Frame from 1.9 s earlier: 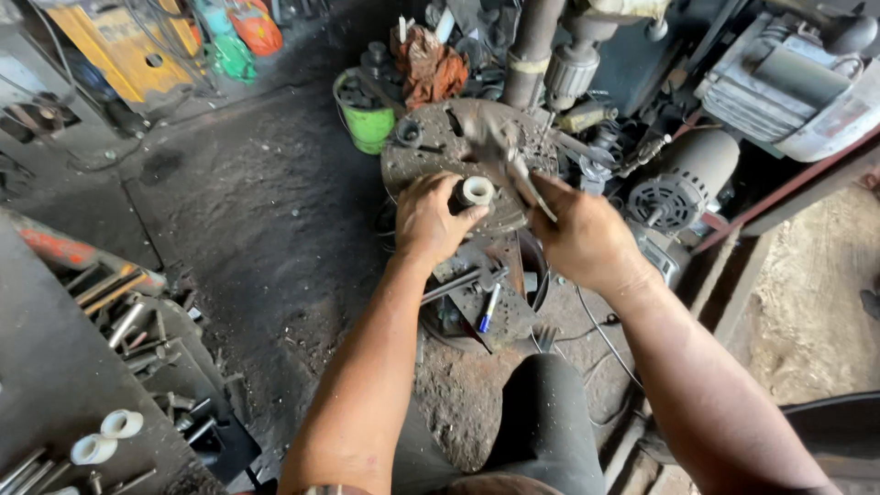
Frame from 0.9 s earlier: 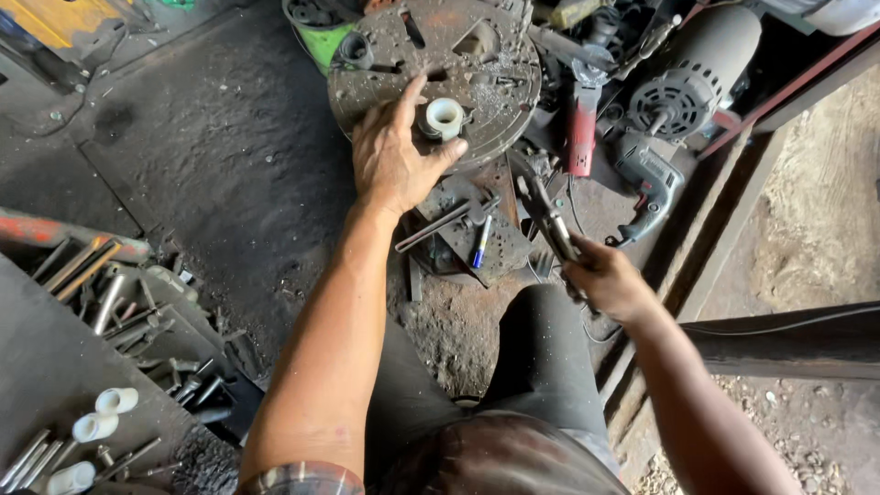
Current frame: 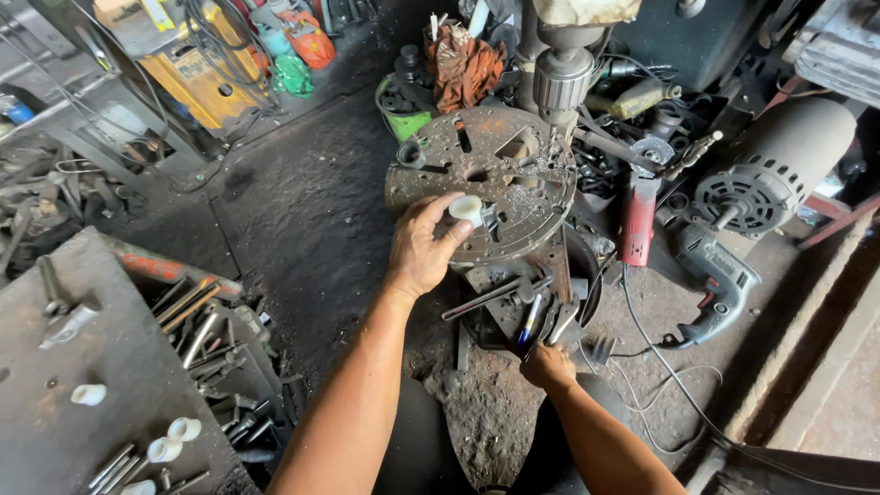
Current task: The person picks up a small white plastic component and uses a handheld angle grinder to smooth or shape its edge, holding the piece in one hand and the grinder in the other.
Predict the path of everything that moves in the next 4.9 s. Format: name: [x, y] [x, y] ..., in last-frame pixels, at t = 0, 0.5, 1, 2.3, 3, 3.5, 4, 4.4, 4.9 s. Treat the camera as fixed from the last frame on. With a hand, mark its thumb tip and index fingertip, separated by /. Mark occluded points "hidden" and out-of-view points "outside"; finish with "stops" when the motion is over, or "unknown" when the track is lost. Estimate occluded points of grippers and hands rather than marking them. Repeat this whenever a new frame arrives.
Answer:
white plastic bushing: [466, 210] [419, 188] [409, 283] [360, 344] [423, 293] [433, 295] [432, 296] [434, 299] [450, 310]
dark metal flanged housing: [461, 224] [425, 206] [415, 304] [356, 369] [429, 313] [437, 316] [441, 313] [440, 319] [454, 335]
long metal pliers: [554, 323] [543, 355] stops
left hand: [472, 225]/[462, 194] [405, 194]/[423, 182] [389, 287]/[416, 281] [362, 395]/[316, 358] [404, 439]/[388, 410] [381, 354]/[368, 299] [421, 343]/[410, 299] [441, 347]/[419, 295] [443, 366]/[426, 316]
right hand: [519, 365]/[539, 347] [549, 459]/[541, 425] [486, 378]/[501, 289] [382, 381]/[393, 299] [453, 313]/[417, 293] [468, 305]/[423, 321] [485, 292]/[447, 284] [472, 327]/[453, 279] [487, 337]/[460, 292]

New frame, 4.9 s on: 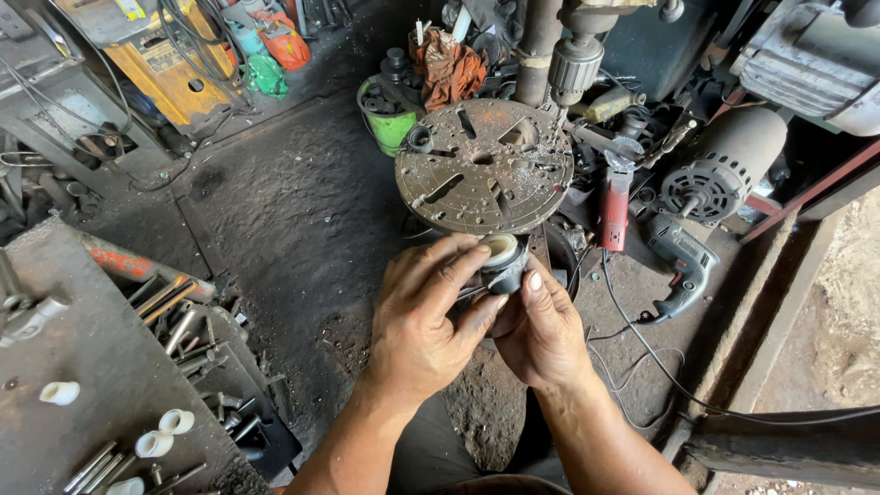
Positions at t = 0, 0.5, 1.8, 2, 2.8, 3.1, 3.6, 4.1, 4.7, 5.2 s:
white plastic bushing: [499, 250] [502, 253] [507, 264] [503, 265] [506, 251] [508, 219] [500, 180] hidden hidden [568, 199]
dark metal flanged housing: [503, 272] [509, 274] [522, 289] [523, 280] [500, 268] [516, 237] [507, 192] [502, 193] [498, 195] [465, 180]
left hand: [503, 292]/[489, 247] [506, 297]/[490, 251] [518, 300]/[503, 259] [516, 295]/[504, 256] [504, 266]/[489, 237] [509, 238]/[504, 212] [503, 188]/[495, 173] [497, 202]/[494, 181] [507, 215]/[503, 181] [478, 185]/[464, 173]
right hand: [529, 276]/[497, 243] [533, 287]/[499, 253] [535, 262]/[498, 281] [529, 268]/[500, 295] [518, 268]/[534, 226] [508, 240]/[522, 233] [512, 190]/[523, 184] [506, 194]/[513, 194] [524, 196]/[513, 191] [573, 199]/[568, 193]

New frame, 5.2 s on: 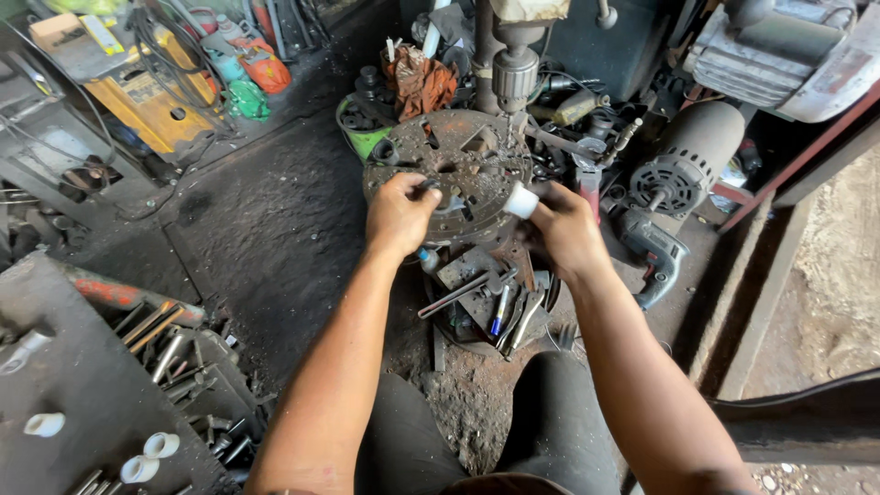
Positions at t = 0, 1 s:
white plastic bushing: [521, 201] [513, 243]
left hand: [438, 192]/[425, 182] [509, 261]/[504, 241]
right hand: [525, 201]/[521, 195] [520, 240]/[517, 244]

